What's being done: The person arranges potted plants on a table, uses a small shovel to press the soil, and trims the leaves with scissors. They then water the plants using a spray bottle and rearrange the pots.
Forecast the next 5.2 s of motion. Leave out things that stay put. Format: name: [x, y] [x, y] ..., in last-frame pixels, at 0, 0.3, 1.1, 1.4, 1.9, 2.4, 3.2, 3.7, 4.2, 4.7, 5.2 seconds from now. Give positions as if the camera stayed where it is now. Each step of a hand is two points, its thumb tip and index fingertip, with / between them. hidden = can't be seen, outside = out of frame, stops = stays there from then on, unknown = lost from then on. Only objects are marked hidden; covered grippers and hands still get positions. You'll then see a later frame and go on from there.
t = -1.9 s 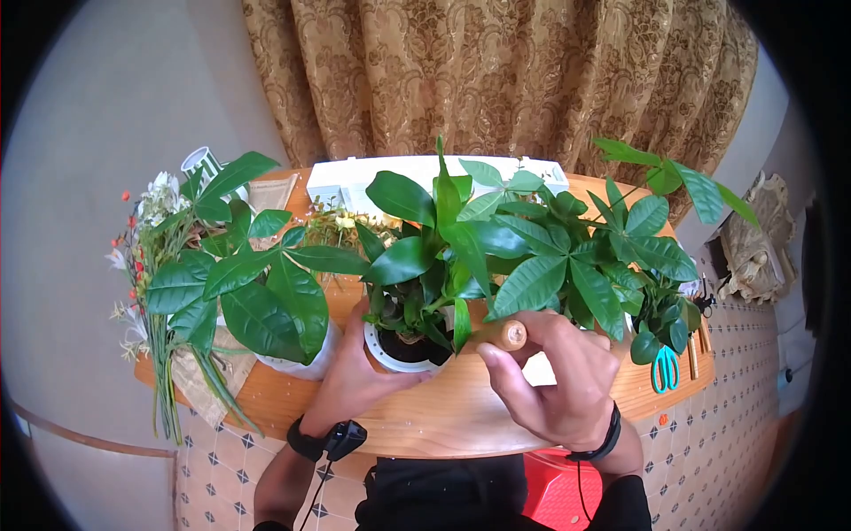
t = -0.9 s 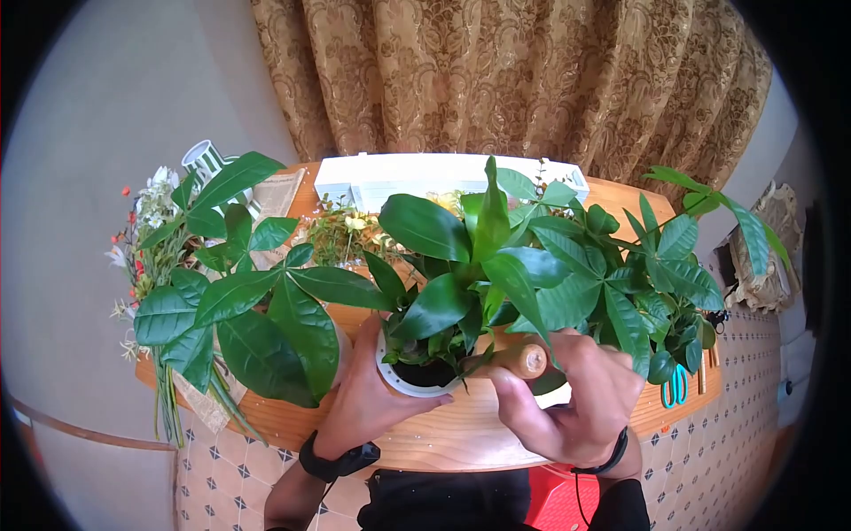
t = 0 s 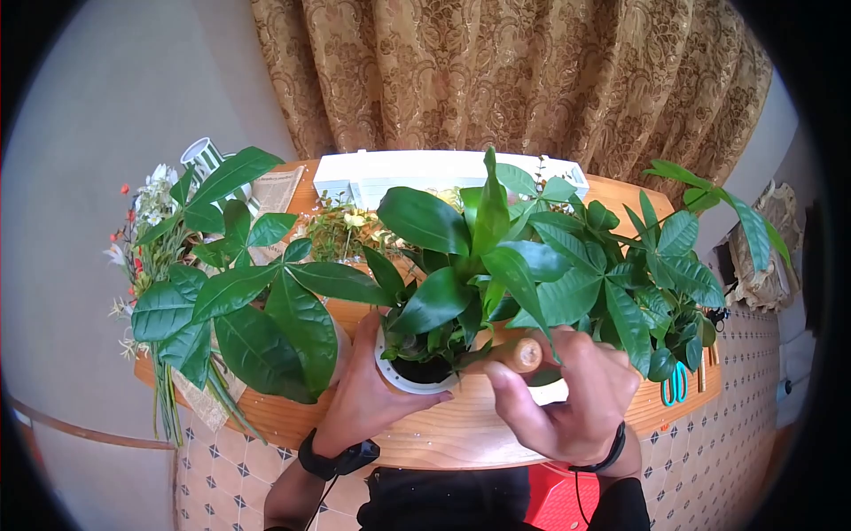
small shovel with wooden handle: [491, 357] [494, 356] [506, 348] [505, 346] [512, 331] [515, 326] [501, 327] [509, 328] [498, 325] [505, 324] [508, 326]
left hand: [448, 399]/[395, 313] [447, 400]/[396, 317] [449, 400]/[398, 318] [447, 398]/[398, 318] [451, 387]/[388, 308] [445, 393]/[392, 316] [444, 387]/[385, 314] [441, 388]/[378, 315] unknown
right hand: [483, 369]/[521, 346] [491, 363]/[527, 341] [509, 356]/[533, 326] [505, 353]/[531, 322] [521, 340]/[540, 308] [519, 348]/[538, 296] [502, 338]/[521, 298] [516, 336]/[534, 291] [504, 337]/[523, 290] [511, 346]/[531, 292] [514, 349]/[534, 293]

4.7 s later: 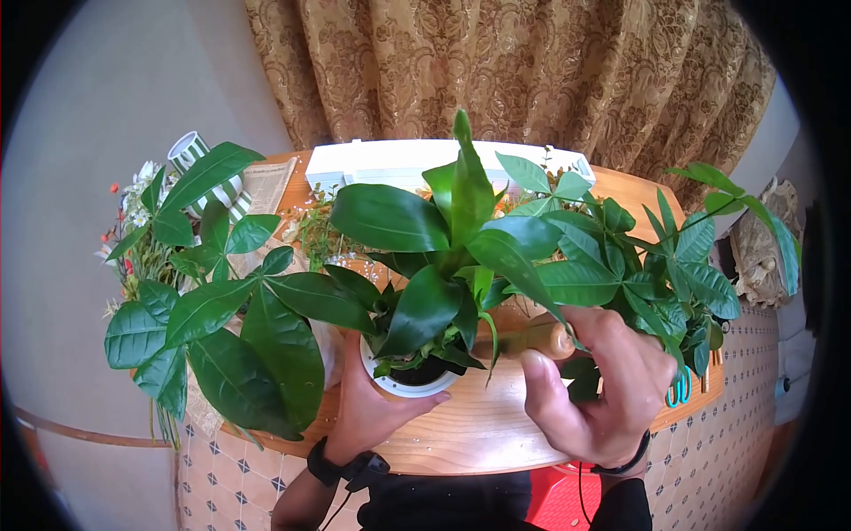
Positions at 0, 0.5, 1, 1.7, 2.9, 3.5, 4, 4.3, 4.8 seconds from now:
small shovel with wooden handle: [515, 344] [518, 346] [512, 346] [506, 350] [513, 354] [500, 357] [500, 353] [515, 345] [504, 347]
right hand: [520, 368]/[546, 308] [524, 371]/[549, 310] [519, 358]/[541, 315] [512, 359]/[538, 321] [506, 364]/[544, 329] [499, 370]/[534, 330] [499, 364]/[527, 322] [522, 351]/[557, 311] [508, 355]/[537, 321]

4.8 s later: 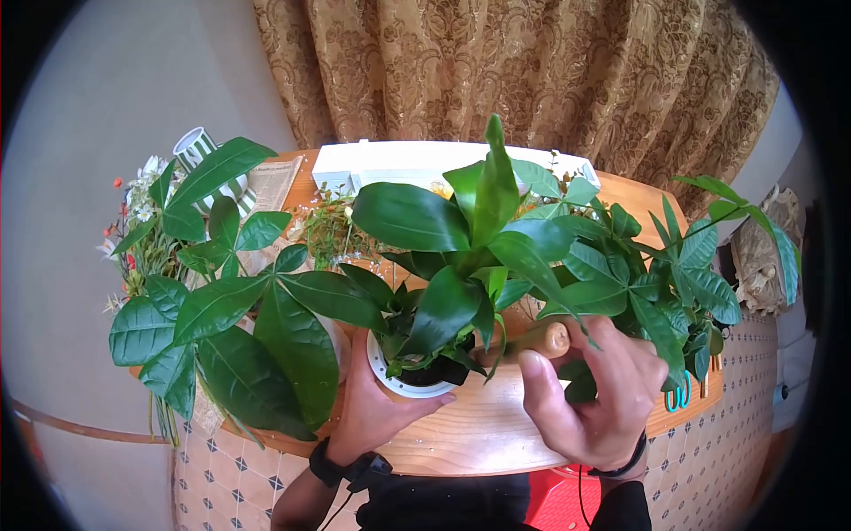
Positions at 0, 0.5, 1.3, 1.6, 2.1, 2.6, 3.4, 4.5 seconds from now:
right hand: [519, 356]/[548, 322] [510, 375]/[545, 347] [518, 363]/[550, 336] [522, 363]/[552, 351] [511, 384]/[545, 342] [515, 373]/[547, 328] [525, 364]/[553, 317] [525, 357]/[558, 317]

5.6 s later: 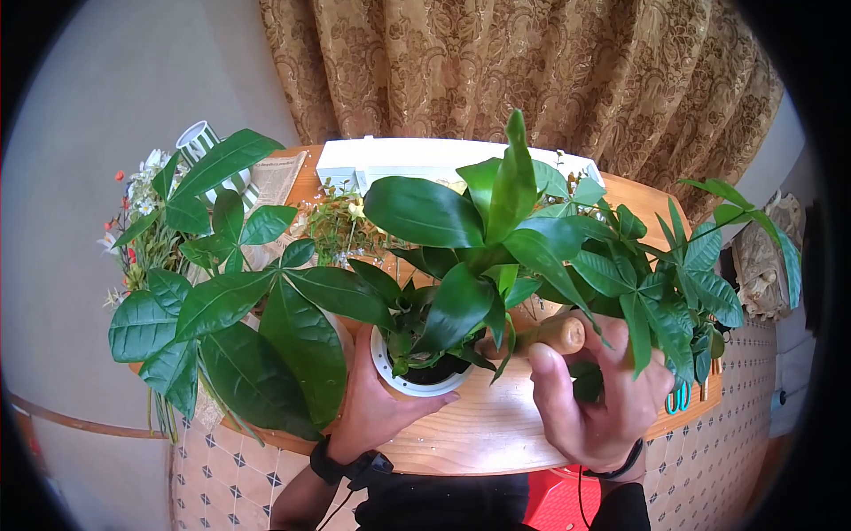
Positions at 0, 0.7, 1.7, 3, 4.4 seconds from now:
small shovel with wooden handle: [524, 341] [523, 348] [532, 354] [510, 348] [510, 353]
right hand: [523, 348]/[560, 321] [522, 354]/[557, 327] [529, 360]/[574, 333] [511, 358]/[557, 334] [509, 366]/[552, 336]

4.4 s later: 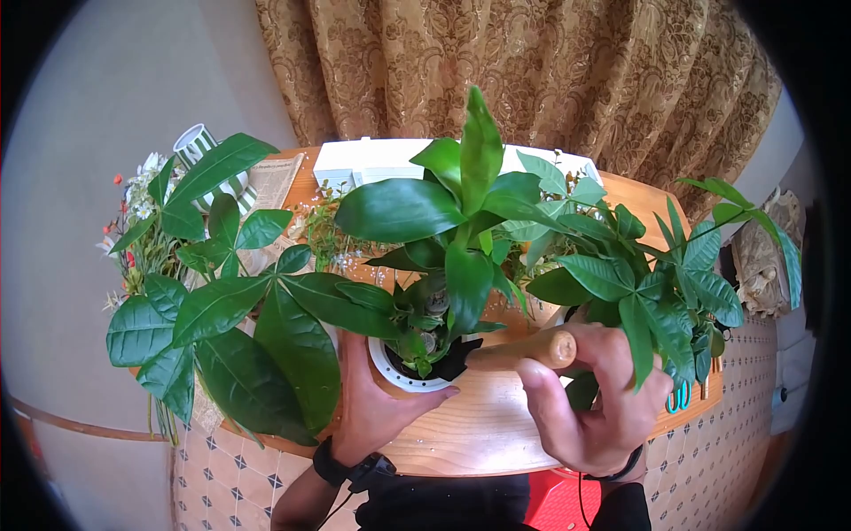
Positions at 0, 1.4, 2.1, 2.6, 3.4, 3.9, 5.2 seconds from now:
small shovel with wooden handle: [507, 356] [511, 358] [507, 356] [507, 355] [505, 357] [534, 357] [521, 343]
right hand: [506, 369]/[548, 339] [512, 366]/[555, 339] [519, 370]/[550, 348] [516, 367]/[549, 344] [512, 362]/[550, 339] [535, 369]/[582, 341] [522, 350]/[566, 321]

